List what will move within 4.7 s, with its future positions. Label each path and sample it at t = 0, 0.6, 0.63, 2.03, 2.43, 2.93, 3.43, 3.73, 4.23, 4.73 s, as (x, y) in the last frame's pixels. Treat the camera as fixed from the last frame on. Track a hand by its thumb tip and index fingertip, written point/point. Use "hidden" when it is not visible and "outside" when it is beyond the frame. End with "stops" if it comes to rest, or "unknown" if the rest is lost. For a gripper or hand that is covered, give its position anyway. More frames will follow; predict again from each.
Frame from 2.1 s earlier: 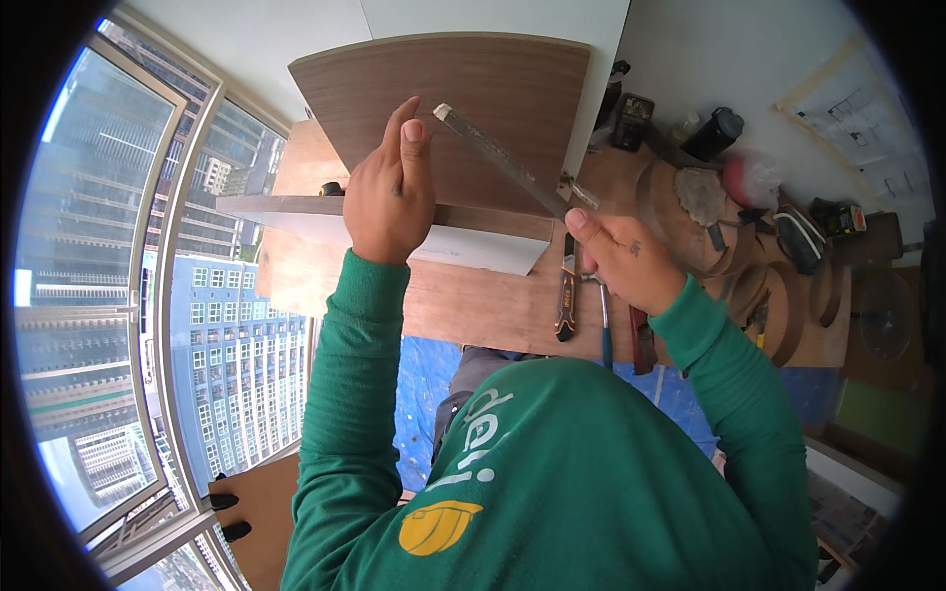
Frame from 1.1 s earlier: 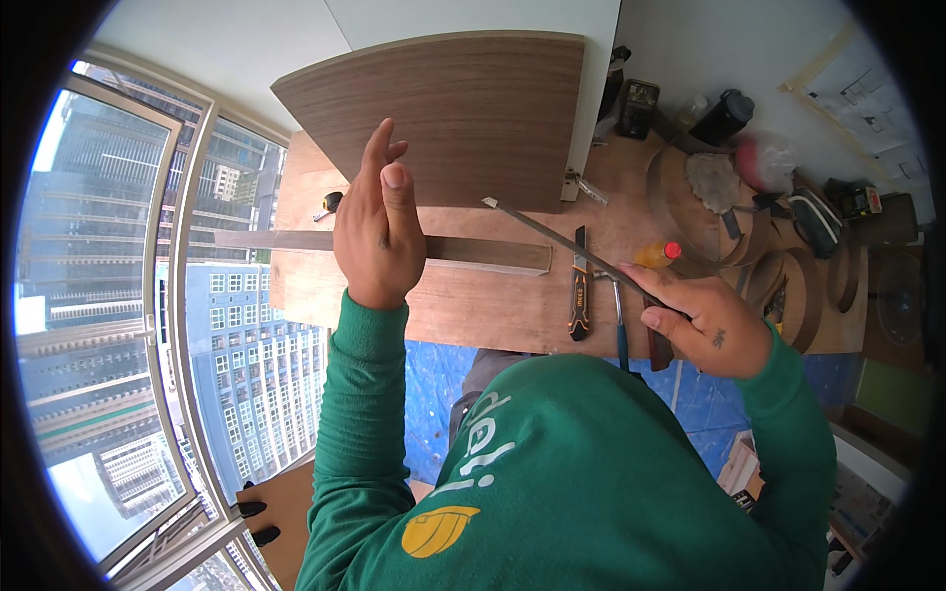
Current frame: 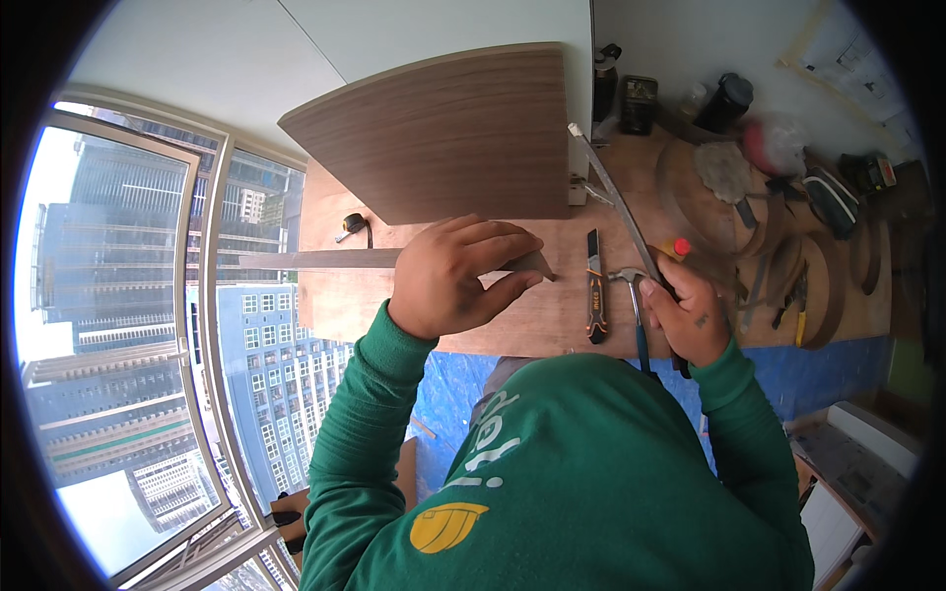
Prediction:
flat metal file: (628, 222) (590, 221) (588, 213) (636, 193) (630, 209) (588, 234) (576, 228) (568, 221) (590, 213) (559, 226)
white panel with wood-grain edging: (414, 262) (411, 246) (410, 241) (405, 238) (399, 242) (391, 250) (385, 250) stops
left hand: (532, 280)/(533, 246) (475, 224)/(428, 197) (475, 220)/(428, 194) (480, 221)/(441, 193) (547, 207)/(499, 208) (528, 244)/(482, 217) (519, 240)/(465, 224) (524, 240)/(466, 220) (523, 236)/(469, 221) (527, 240)/(444, 143)
right hand: (643, 282)/(636, 248) (612, 251)/(627, 260) (609, 244)/(626, 254) (629, 231)/(635, 248) (621, 251)/(623, 263) (625, 278)/(611, 229) (631, 280)/(598, 238) (627, 277)/(590, 231) (645, 276)/(618, 229) (613, 272)/(570, 226)

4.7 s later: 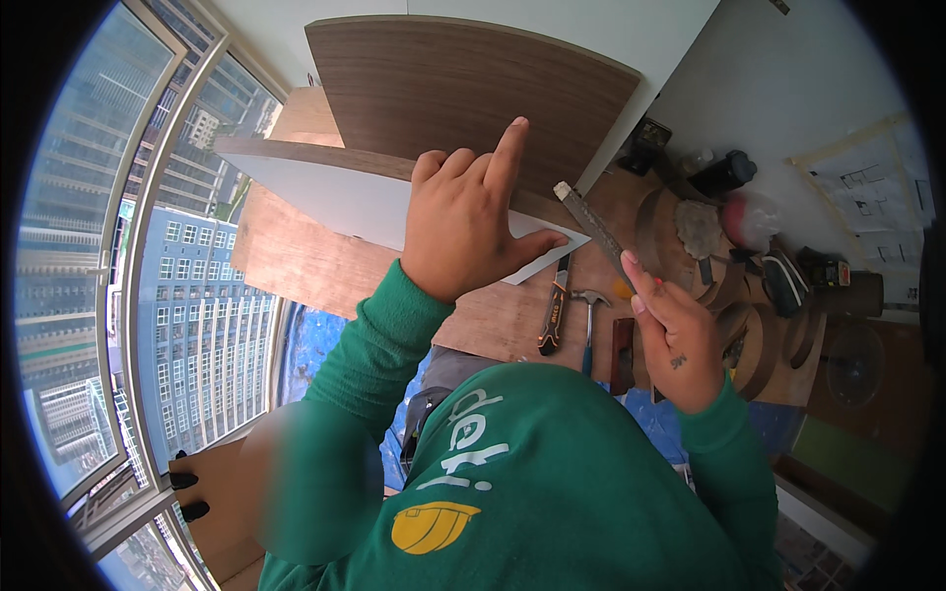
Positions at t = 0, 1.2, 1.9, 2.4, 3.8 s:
flat metal file: (603, 239) (655, 247) (608, 267) (606, 260) (620, 256)
white panel with wood-grain edging: (399, 202) (420, 201) (414, 208) (417, 210) (410, 225)
left hand: (553, 241)/(519, 116) (583, 236)/(536, 205) (559, 250)/(553, 166) (540, 246)/(528, 122) (554, 286)/(569, 249)
right hand: (636, 296)/(623, 244) (664, 314)/(665, 271) (630, 323)/(631, 275) (626, 314)/(627, 266) (641, 312)/(639, 265)

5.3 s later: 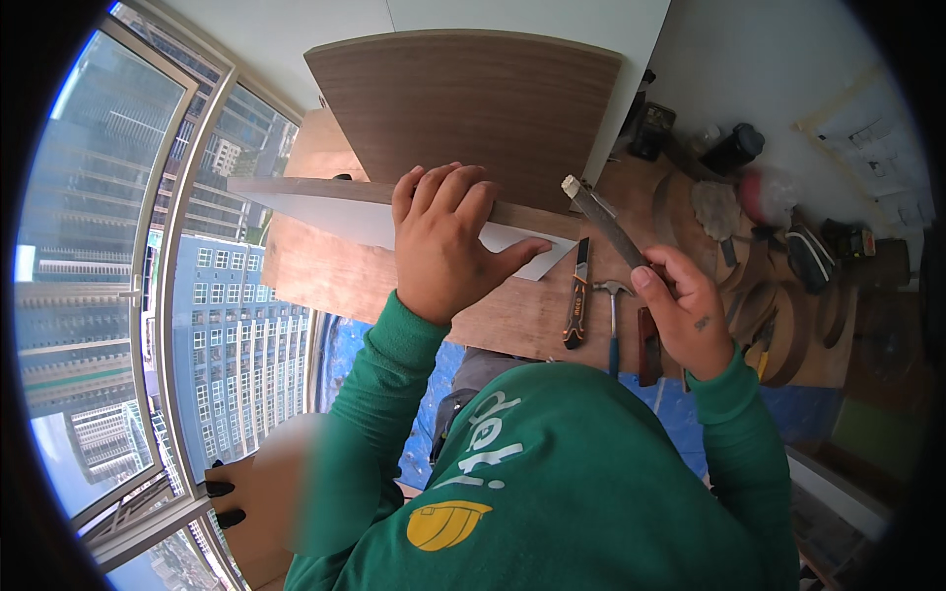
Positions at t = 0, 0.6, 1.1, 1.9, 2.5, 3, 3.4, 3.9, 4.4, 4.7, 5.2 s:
flat metal file: (615, 235) (596, 220) (585, 206) (591, 230) (571, 225) (604, 210) (630, 212) (611, 231) (585, 229) (611, 238) (591, 238)
white panel with wood-grain edging: (408, 222) (400, 221) (402, 217) (407, 217) (412, 212) (418, 212) (423, 208) (420, 210) stops
left hand: (539, 241)/(499, 194) (544, 241)/(501, 177) (545, 238)/(503, 173) (543, 242)/(498, 181) (545, 231)/(502, 171) (545, 230)/(500, 174) (585, 220)/(534, 198) (572, 237)/(543, 182) (564, 232)/(513, 120) (560, 235)/(508, 118) (557, 242)/(502, 129)
right hand: (634, 273)/(634, 264) (618, 249)/(625, 239) (611, 244)/(621, 228) (607, 257)/(618, 245) (585, 253)/(599, 241) (614, 242)/(623, 241) (636, 247)/(633, 250) (621, 263)/(623, 267) (599, 258)/(614, 251) (623, 266)/(635, 264) (614, 260)/(622, 263)

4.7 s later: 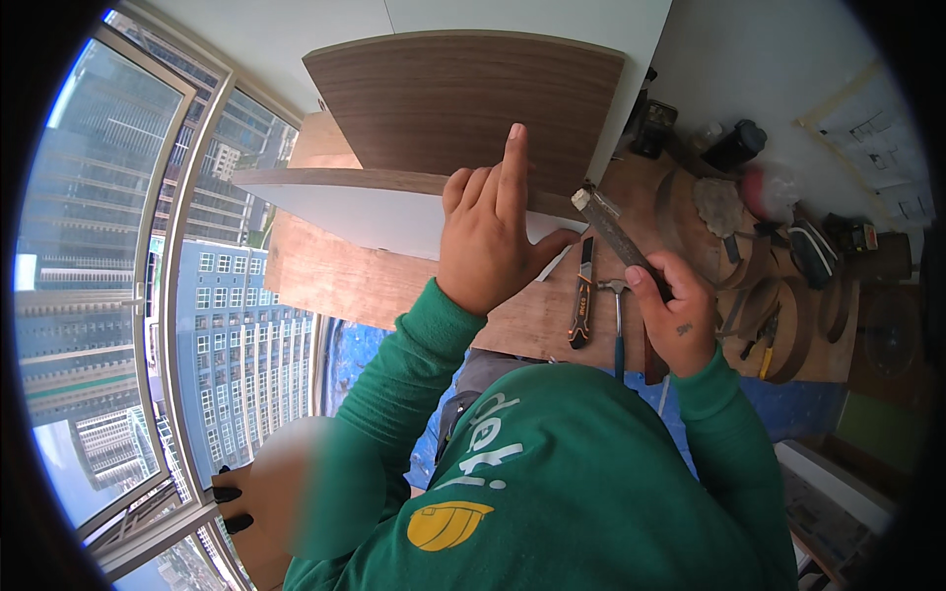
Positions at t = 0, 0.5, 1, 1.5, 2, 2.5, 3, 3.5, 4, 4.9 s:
flat metal file: (616, 239) (596, 240) (591, 262) (595, 263) (592, 250) (618, 236) (619, 241) (607, 264) (602, 249) (621, 232)
white panel with wood-grain edging: (414, 213) (418, 218) (417, 228) (418, 233) (420, 232) (427, 229) (426, 228) (424, 227) (417, 220) (405, 224)
left hand: (565, 237)/(512, 120) (562, 244)/(506, 131) (554, 265)/(498, 156) (554, 271)/(495, 165) (557, 271)/(521, 168) (577, 243)/(566, 231) (565, 209)/(538, 246) (493, 177)/(469, 211) (498, 175)/(480, 207) (505, 179)/(485, 215)
right hand: (629, 268)/(641, 265) (620, 261)/(628, 264) (614, 289)/(623, 290) (627, 283)/(641, 304) (618, 253)/(640, 279) (632, 261)/(628, 285) (626, 272)/(615, 280) (617, 296)/(620, 251) (626, 288)/(616, 241) (625, 265)/(622, 222)

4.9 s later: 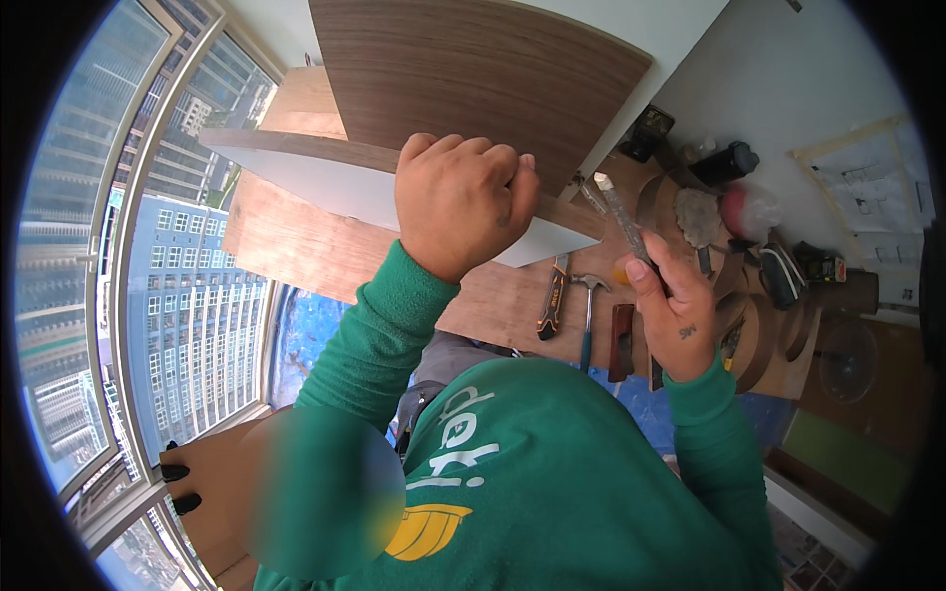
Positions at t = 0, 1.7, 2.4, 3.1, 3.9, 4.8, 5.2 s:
flat metal file: (630, 230) (614, 242) (617, 247) (620, 214) (612, 228) (593, 221) (593, 222)
white panel with wood-grain edging: (402, 189) (401, 187) (406, 192) (413, 181) (416, 178) (429, 190) (431, 190)
left hand: (520, 157)/(493, 191) (521, 154)/(492, 186) (521, 158)/(492, 194) (521, 147)/(491, 181) (524, 146)/(496, 178) (510, 154)/(480, 185) (509, 150)/(475, 184)
right hand: (630, 264)/(631, 221) (632, 280)/(622, 239) (629, 282)/(623, 238) (633, 264)/(628, 218) (623, 273)/(618, 226) (608, 270)/(607, 224) (614, 275)/(609, 226)

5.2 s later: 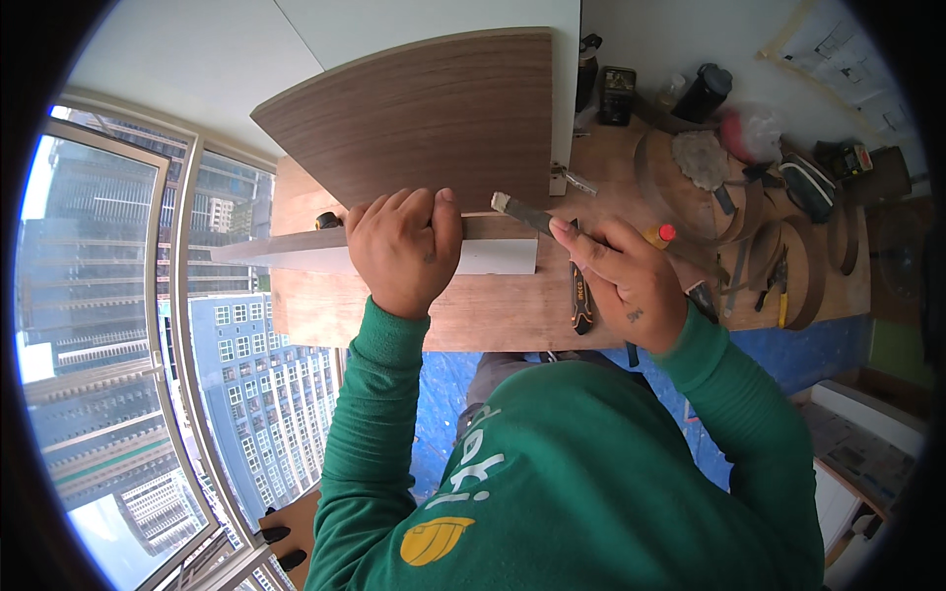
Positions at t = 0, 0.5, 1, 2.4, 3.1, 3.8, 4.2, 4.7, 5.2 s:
flat metal file: (540, 222) (550, 198) (619, 200) (553, 231) (557, 238) (606, 220) (615, 227) (608, 223) (554, 219)
left hand: (440, 187)/(424, 228) (445, 193)/(429, 228) (546, 223)/(491, 228) (547, 239)/(459, 132) (544, 238)/(457, 133) (551, 221)/(493, 222) (553, 232)/(533, 207) (537, 203)/(523, 209) (473, 183)/(455, 214)
right hand: (587, 262)/(547, 222) (594, 242)/(562, 202) (634, 228)/(619, 214) (590, 263)/(556, 216) (595, 273)/(561, 227) (620, 249)/(606, 201) (629, 257)/(617, 210) (616, 250)/(605, 232) (564, 233)/(565, 240)

